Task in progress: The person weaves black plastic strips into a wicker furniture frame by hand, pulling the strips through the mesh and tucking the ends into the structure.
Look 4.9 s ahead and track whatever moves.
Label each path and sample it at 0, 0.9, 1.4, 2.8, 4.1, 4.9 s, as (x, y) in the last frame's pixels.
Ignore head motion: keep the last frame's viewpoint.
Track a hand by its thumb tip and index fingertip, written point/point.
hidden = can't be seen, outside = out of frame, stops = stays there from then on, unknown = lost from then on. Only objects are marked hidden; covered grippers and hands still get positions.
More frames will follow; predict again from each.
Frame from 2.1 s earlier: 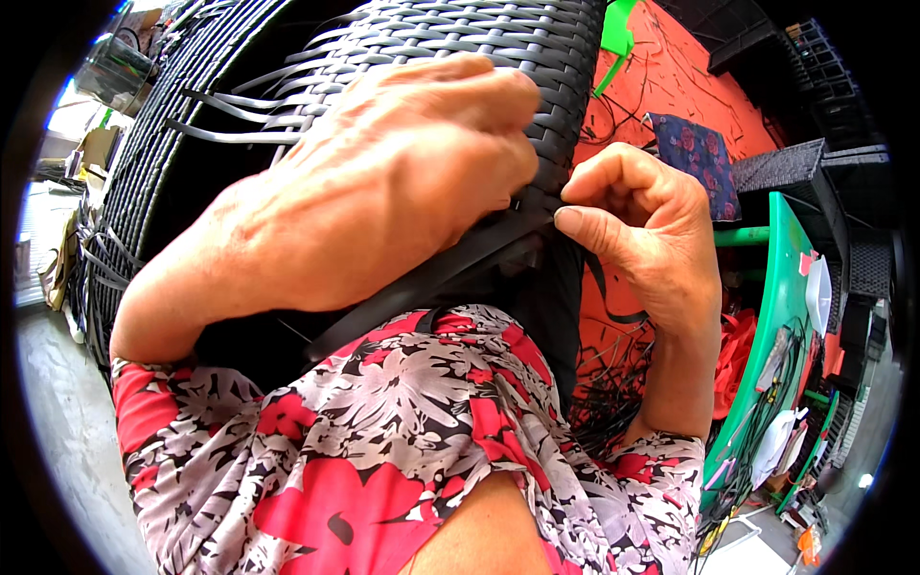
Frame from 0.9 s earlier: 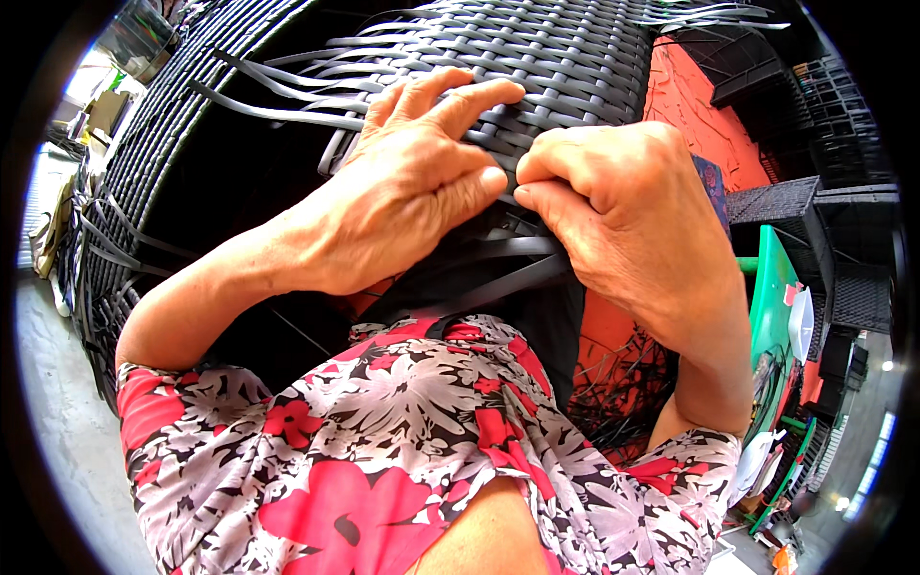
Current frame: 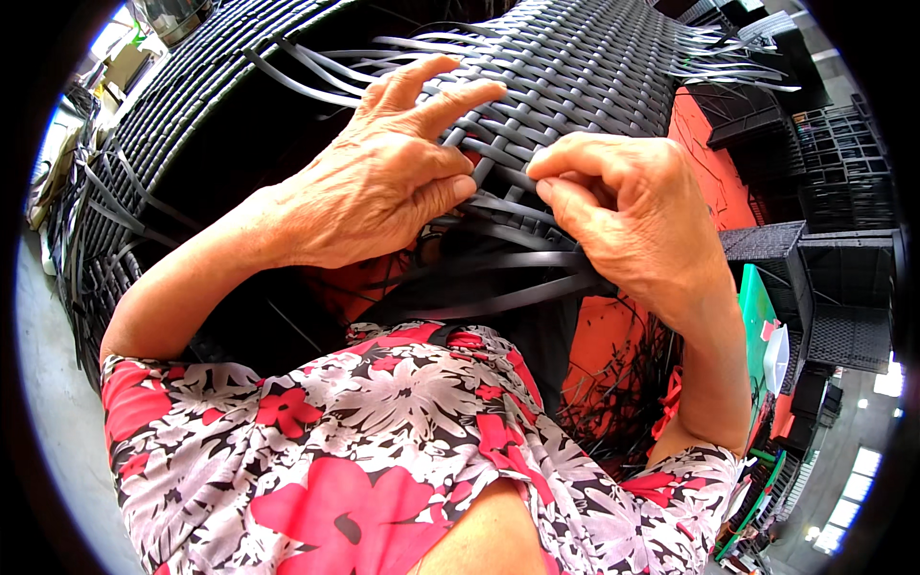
black woven wicker panel: (553, 93) (528, 54) (490, 49) (501, 88) (550, 83) (522, 98)
black plastic weaving strip: (525, 180) (435, 118) (411, 144) (414, 181) (434, 178) (433, 188)
left hand: (468, 186)/(442, 174) (397, 113)/(387, 121) (382, 163)/(376, 124) (401, 195)/(416, 154) (430, 189)/(429, 153) (415, 194)/(436, 156)
right hand: (549, 179)/(543, 170) (461, 121)/(469, 132) (435, 154)/(440, 150) (424, 172)/(409, 180) (441, 194)/(440, 197) (446, 182)/(438, 184)

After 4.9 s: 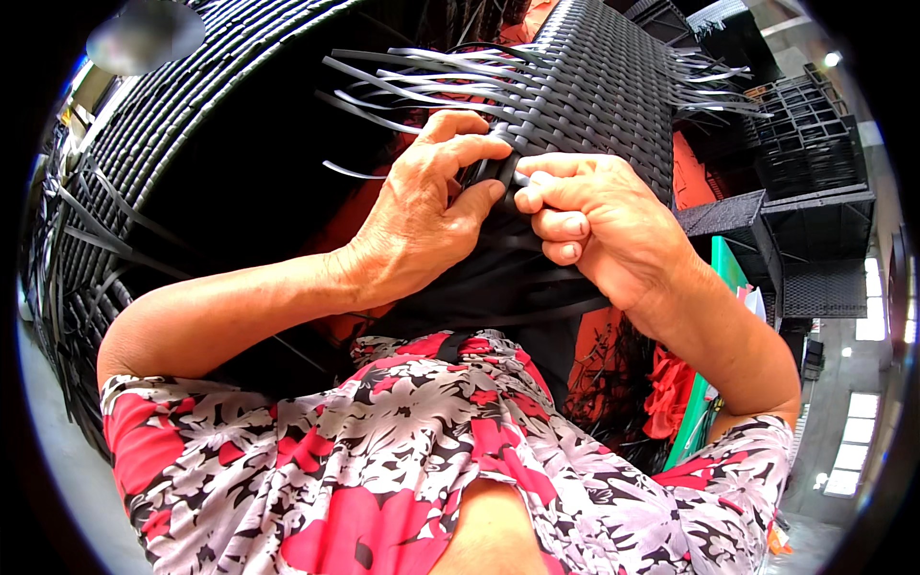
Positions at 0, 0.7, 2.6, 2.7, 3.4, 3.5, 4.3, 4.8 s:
black woven wicker panel: (589, 101) (596, 94) (610, 169) (608, 188) (590, 147) (592, 144) (599, 156) (626, 129)
black plastic weaving strip: (520, 178) (511, 176) (529, 77) (529, 77) hidden hidden hidden hidden
left hand: (486, 186)/(507, 149) (455, 144)/(461, 146) (678, 171)/(679, 105) (679, 167)/(685, 106) (703, 110)/(666, 89) (660, 89)/(634, 62) (622, 98)/(602, 80) (678, 253)/(678, 221)
right hand: (537, 173)/(524, 175) (532, 174)/(518, 175) (711, 212)/(656, 146) (706, 208)/(648, 146) (673, 230)/(639, 181) (676, 232)/(642, 184) (657, 236)/(628, 192) (644, 233)/(616, 186)

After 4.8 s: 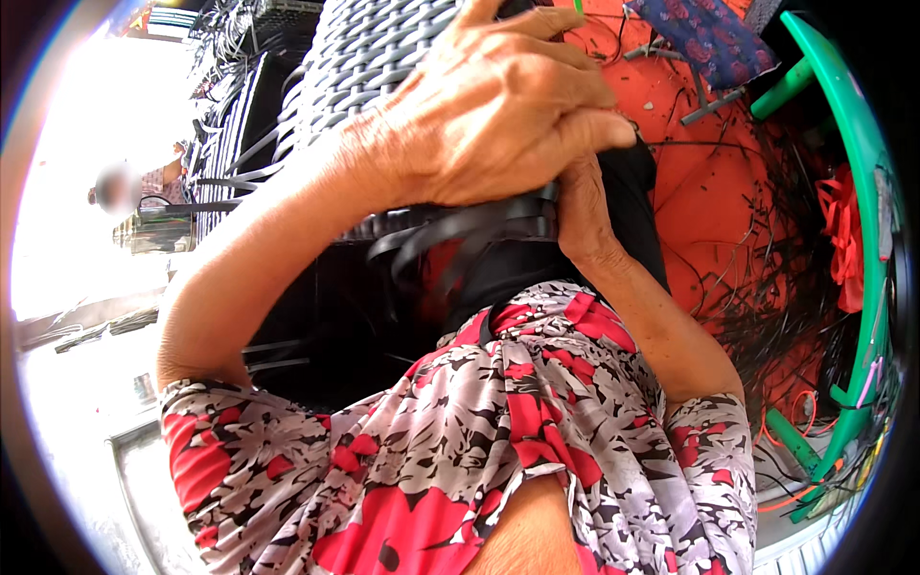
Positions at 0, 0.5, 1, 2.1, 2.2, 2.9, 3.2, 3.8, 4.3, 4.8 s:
black woven wicker panel: (402, 79) (432, 150) outside (393, 103) (393, 103) (393, 103) (398, 102) (355, 109) (381, 116) (381, 90)
black plastic weaving strip: hidden hidden hidden (412, 124) (332, 106) (740, 76) (719, 142) (486, 144) (495, 173) (509, 166)
left hand: (599, 127)/(589, 77) (570, 61)/(577, 55) (468, 206)/(427, 198) (444, 305)/(441, 276) (446, 294)/(441, 264) (415, 207)/(434, 192) (408, 211)/(426, 181) (426, 191)/(435, 190) (444, 188)/(450, 179) (469, 178)/(462, 174)
right hand: (570, 125)/(531, 87) (578, 121)/(546, 72) (512, 191)/(493, 172) (505, 135)/(452, 107) (508, 71)/(430, 63) unknown

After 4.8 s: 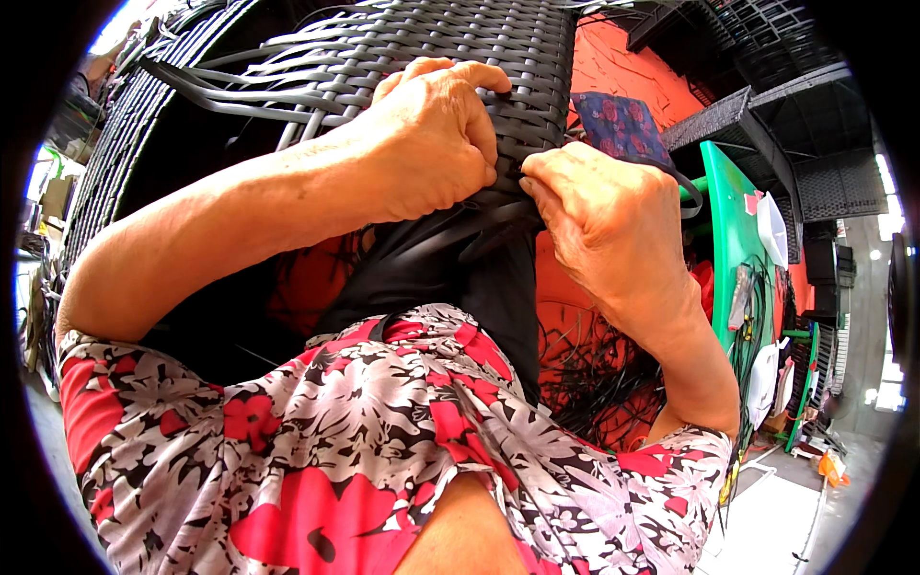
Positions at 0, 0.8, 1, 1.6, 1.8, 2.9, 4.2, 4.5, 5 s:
black woven wicker panel: (460, 65) (494, 64) (493, 70) (521, 74) (519, 66) (523, 79) (517, 30) (500, 45) (466, 46)
black plastic weaving strip: (520, 180) (490, 155) (498, 176) (510, 172) (498, 174) (488, 176) (445, 74) (446, 147) (417, 169)
left hand: (475, 174)/(468, 168) (419, 153)/(417, 141) (423, 181)/(413, 161) (452, 160)/(444, 160) (443, 158)/(438, 159) (439, 159)/(450, 157) (390, 71)/(383, 78) (377, 149)/(374, 135) (381, 226)/(384, 234)
right hand: (535, 190)/(537, 169) (540, 169)/(540, 169) (538, 177)/(536, 167) (539, 180)/(539, 168) (529, 170)/(533, 166) (518, 161)/(527, 163) (485, 96)/(472, 88) (492, 137)/(480, 131) (419, 147)/(431, 138)

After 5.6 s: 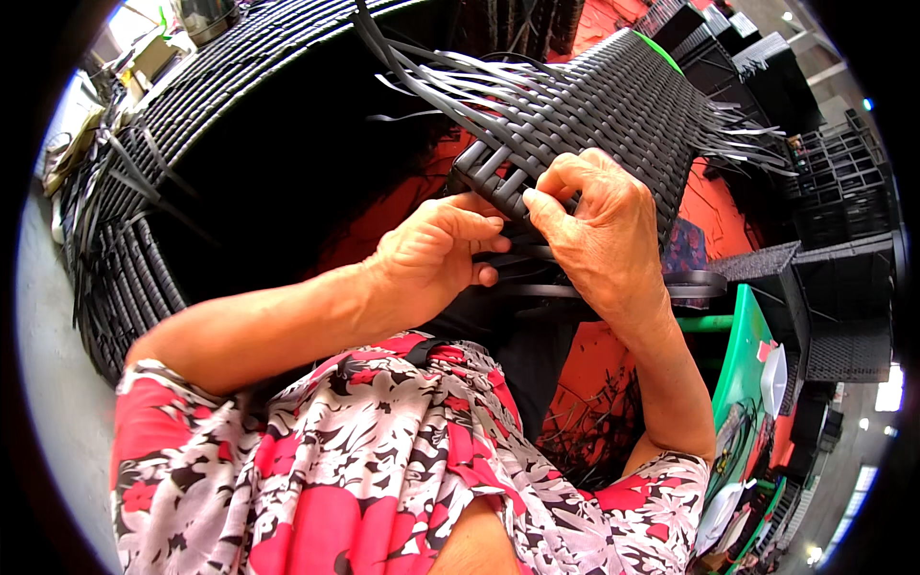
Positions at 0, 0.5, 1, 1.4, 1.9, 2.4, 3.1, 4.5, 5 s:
black woven wicker panel: (597, 122) (595, 120) (617, 175) (611, 167) (605, 149) (593, 132) (589, 134) (616, 148) (622, 158)
black plastic weaving strip: (529, 206) (505, 177) (581, 234) (602, 240) (607, 226) (578, 208) (584, 201) (582, 191) (534, 198)
left hand: (496, 216)/(514, 206) (504, 207)/(518, 206) (609, 264)/(613, 262) (555, 215)/(583, 195) (565, 219)/(585, 190) (553, 217)/(575, 192) (520, 207)/(510, 209) (542, 180)/(517, 174) (532, 169)/(511, 171)
right hand: (539, 191)/(552, 197) (522, 173)/(534, 175) (598, 227)/(609, 231) (614, 234)/(624, 233) (615, 222)/(621, 207) (582, 211)/(562, 180) (574, 173)/(571, 164) (602, 165)/(599, 147) (565, 194)/(569, 164)

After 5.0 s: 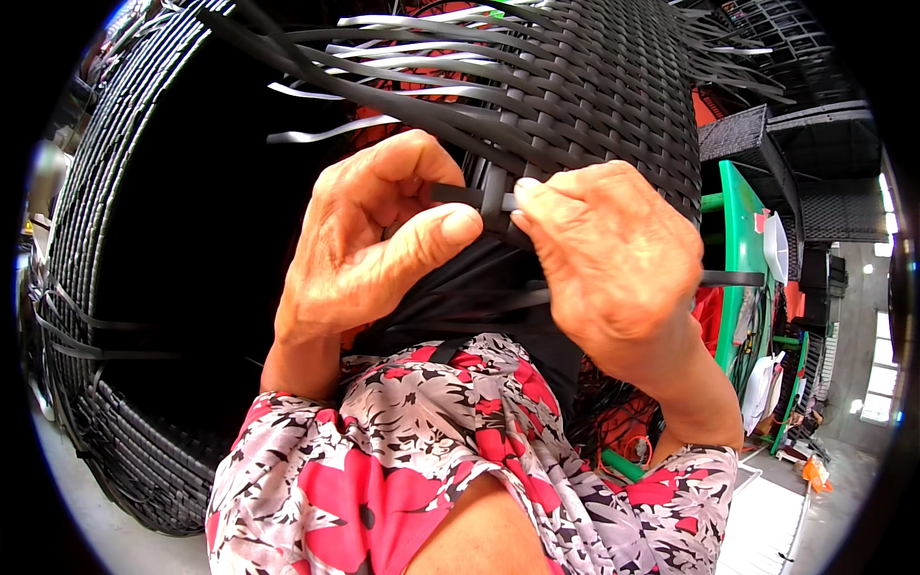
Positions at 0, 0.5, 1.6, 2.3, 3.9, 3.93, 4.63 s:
black woven wicker panel: (589, 108) (588, 128) (588, 128) (588, 128) (521, 151) (522, 153) (524, 166)
black plastic weaving strip: (482, 198) (333, 126) hidden (354, 183) stops
black plastic weaving strip: hidden hidden (649, 218) (665, 233) (618, 260) (616, 259) (604, 266)
left hand: (472, 213)/(440, 216) (185, 59)/(200, 63) (621, 207)/(647, 149) (564, 193)/(521, 186) (498, 247)/(509, 218) (503, 248)/(513, 220) (520, 266)/(542, 226)
right hand: (530, 217)/(528, 183) (670, 262)/(706, 219) (736, 219)/(725, 187) (727, 262)/(724, 207) (642, 263)/(636, 256) (642, 263)/(636, 256) (624, 271)/(634, 263)

